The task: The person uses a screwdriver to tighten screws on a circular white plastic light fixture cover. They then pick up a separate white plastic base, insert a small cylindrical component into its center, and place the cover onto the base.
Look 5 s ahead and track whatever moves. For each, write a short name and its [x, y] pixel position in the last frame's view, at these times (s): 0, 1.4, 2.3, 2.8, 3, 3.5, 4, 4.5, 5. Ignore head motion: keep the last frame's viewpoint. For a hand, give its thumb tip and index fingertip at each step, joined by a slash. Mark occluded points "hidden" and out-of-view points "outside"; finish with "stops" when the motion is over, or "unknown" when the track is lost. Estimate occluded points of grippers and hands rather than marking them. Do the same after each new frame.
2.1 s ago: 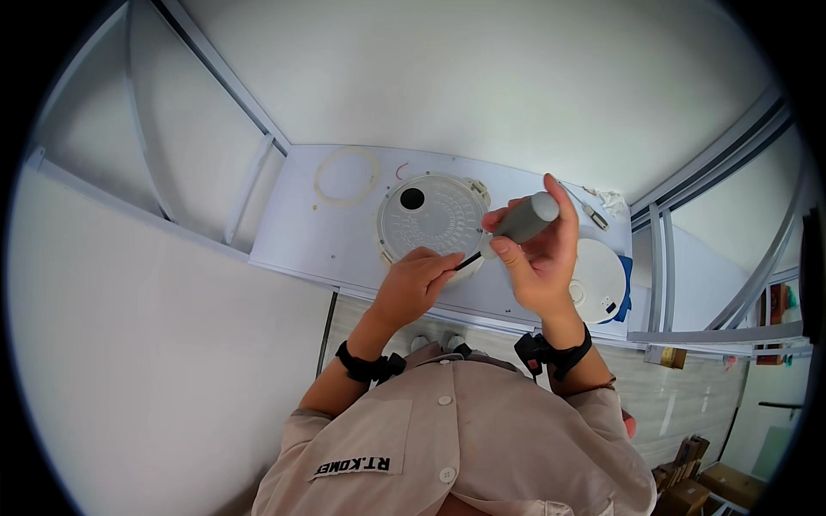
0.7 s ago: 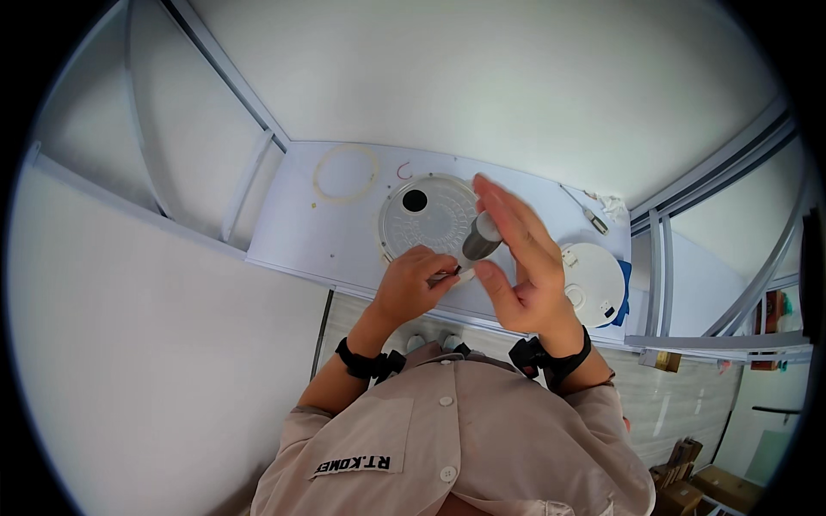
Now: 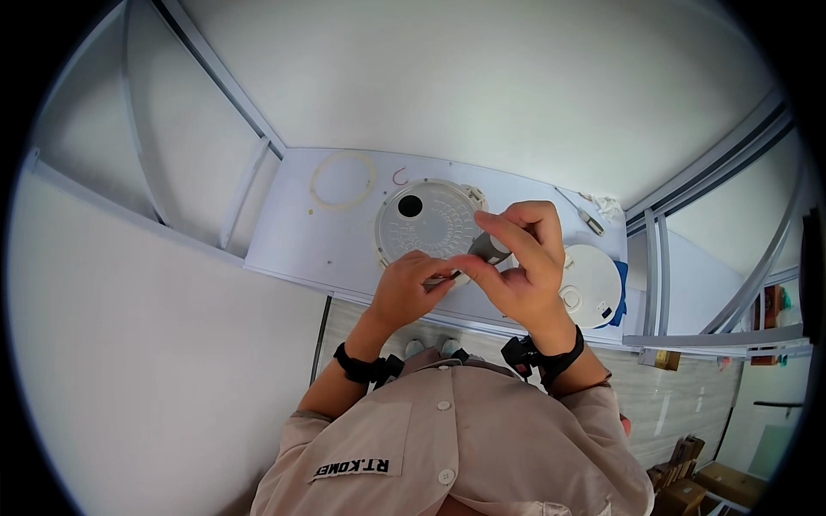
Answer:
gray-handled screwdriver with black shaft: [483, 252] [468, 253] [472, 255] [462, 256] [462, 258] [467, 257] [464, 250] [470, 253] [466, 243]
right hand: [478, 254]/[482, 202] [457, 267]/[463, 218] [459, 275]/[460, 223] [454, 275]/[453, 230] [456, 278]/[449, 238] [461, 277]/[461, 239] [465, 264]/[451, 221] [458, 258]/[460, 229] [451, 260]/[456, 192]

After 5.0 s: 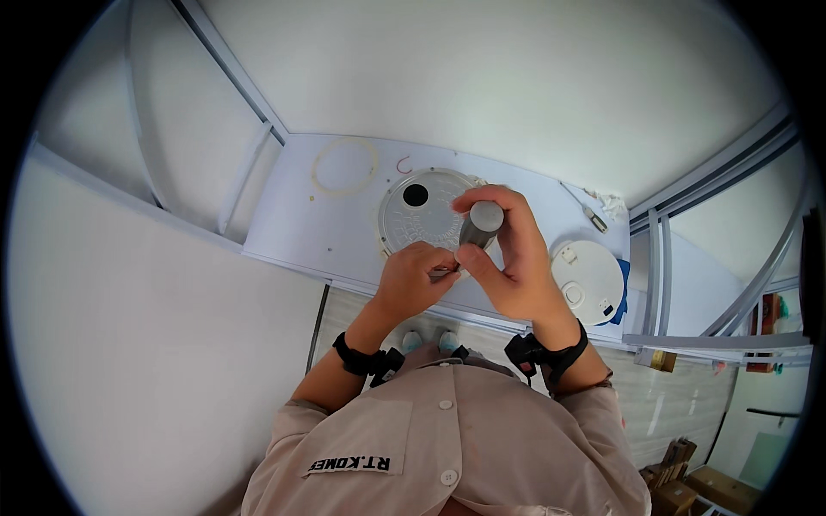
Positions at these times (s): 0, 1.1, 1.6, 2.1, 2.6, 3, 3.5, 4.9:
gray-handled screwdriver with black shaft: [476, 232] [533, 227] [493, 253] [470, 274] [486, 271] [499, 253] [530, 222] [495, 233]
left hand: [457, 274]/[449, 266] [455, 274]/[453, 264] [427, 276]/[432, 267] [407, 263]/[415, 253] [450, 259]/[451, 259] [449, 260]/[450, 254] [436, 250]/[443, 241] [448, 276]/[460, 256]
right hand: [459, 250]/[468, 179] [512, 226]/[510, 190] [476, 262]/[471, 232] [450, 276]/[451, 248] [464, 276]/[461, 247] [482, 270]/[483, 218] [533, 237]/[562, 176] [470, 253]/[504, 192]

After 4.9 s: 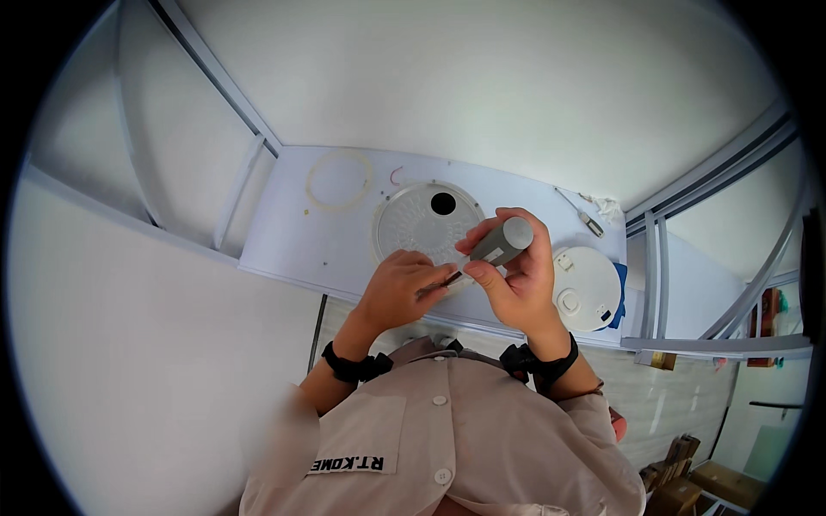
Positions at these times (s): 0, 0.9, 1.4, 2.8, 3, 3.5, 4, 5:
gray-handled screwdriver with black shaft: [488, 250] [481, 262] [477, 269] [465, 270] [458, 265] [458, 260] [455, 263] [468, 271]
right hand: [464, 271]/[497, 208] [446, 284]/[495, 219] [442, 292]/[489, 222] [446, 283]/[471, 225] [445, 290]/[453, 228] [455, 285]/[453, 229] [452, 288]/[455, 234] [452, 283]/[461, 242]

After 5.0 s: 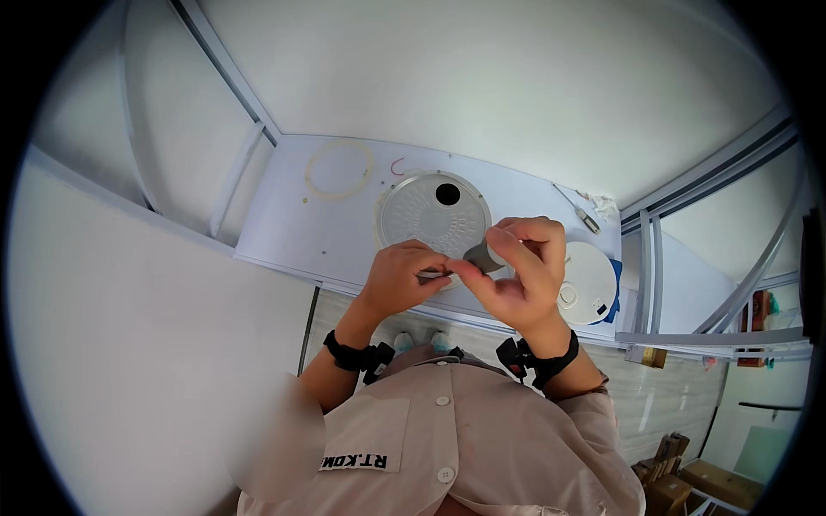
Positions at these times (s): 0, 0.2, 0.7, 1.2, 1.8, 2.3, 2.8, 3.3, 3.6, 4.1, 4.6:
gray-handled screwdriver with black shaft: [480, 257] [467, 253] [471, 258] [471, 258] [478, 250] [475, 245] [475, 248] [478, 250] [477, 249] [480, 248] [457, 248]
right hand: [463, 269]/[475, 227] [458, 279]/[463, 234] [461, 288]/[471, 242] [468, 280]/[471, 239] [463, 261]/[481, 222] [462, 263]/[481, 219] [463, 278]/[480, 225] [457, 262]/[484, 219] [452, 269]/[484, 213] [467, 258]/[492, 221] [461, 263]/[465, 215]

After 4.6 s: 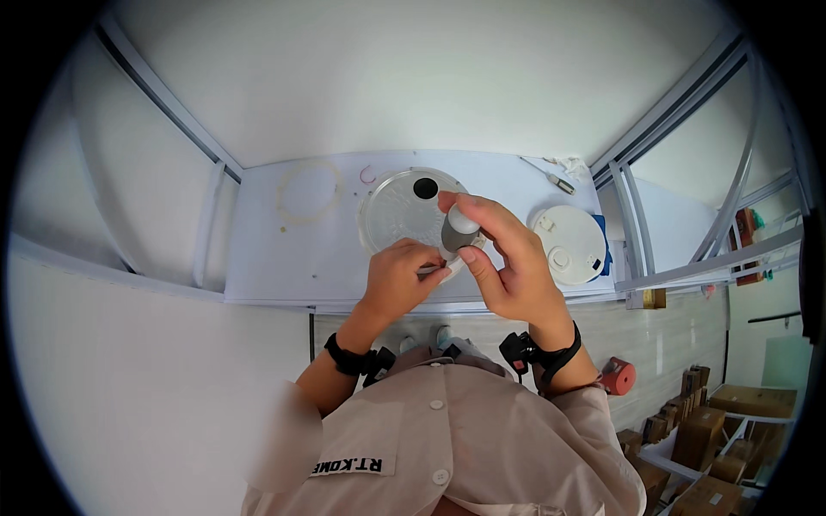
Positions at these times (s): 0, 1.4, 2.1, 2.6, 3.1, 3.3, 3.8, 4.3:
gray-handled screwdriver with black shaft: [456, 233] [457, 235] [502, 223] [498, 241] [464, 242] [449, 238] [474, 237] [468, 257]
round white appliance with metal plate: [414, 221] [414, 221] [414, 221] [416, 223] [387, 224] [371, 223] stops
left hand: [445, 269]/[438, 261] [445, 268]/[439, 262] [442, 270]/[438, 263] [428, 273]/[426, 270] [397, 269]/[397, 265] [394, 267]/[397, 260] [471, 298]/[467, 286] [463, 296]/[458, 269]
right hand: [462, 247]/[457, 198] [437, 257]/[446, 203] [481, 233]/[500, 184] [479, 236]/[490, 219] [443, 237]/[451, 224] [429, 237]/[439, 218] [471, 249]/[475, 222] [478, 283]/[462, 271]

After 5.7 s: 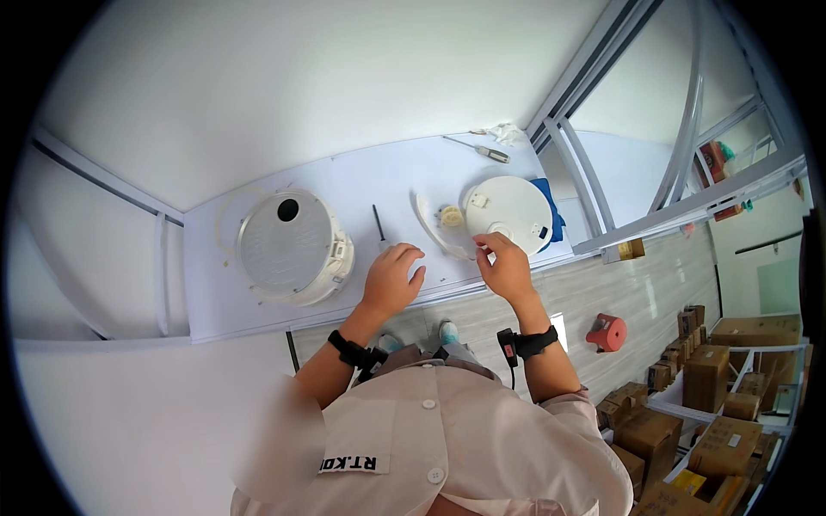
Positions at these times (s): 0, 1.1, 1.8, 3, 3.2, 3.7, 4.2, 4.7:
round white plastic cover: [508, 217] [503, 215] [502, 191] [407, 280] [404, 275] [433, 222] [450, 221] [446, 219]
small cream cylindrical component: [450, 217] [450, 217] [450, 217] [447, 217] [449, 217] [450, 230] [453, 247] [446, 243]
left hand: [422, 269]/[420, 257] [493, 262]/[507, 231] [480, 242]/[467, 208] [390, 330]/[368, 297] [388, 323]/[368, 290] [414, 264]/[400, 236] [426, 258]/[415, 234] [425, 259]/[411, 233]
right hand: [480, 253]/[475, 241] [523, 236]/[532, 224] [512, 236]/[514, 192] [455, 222]/[458, 212] [458, 220]/[461, 214] [466, 247]/[466, 241] [467, 266]/[460, 261] [460, 244]/[460, 238]

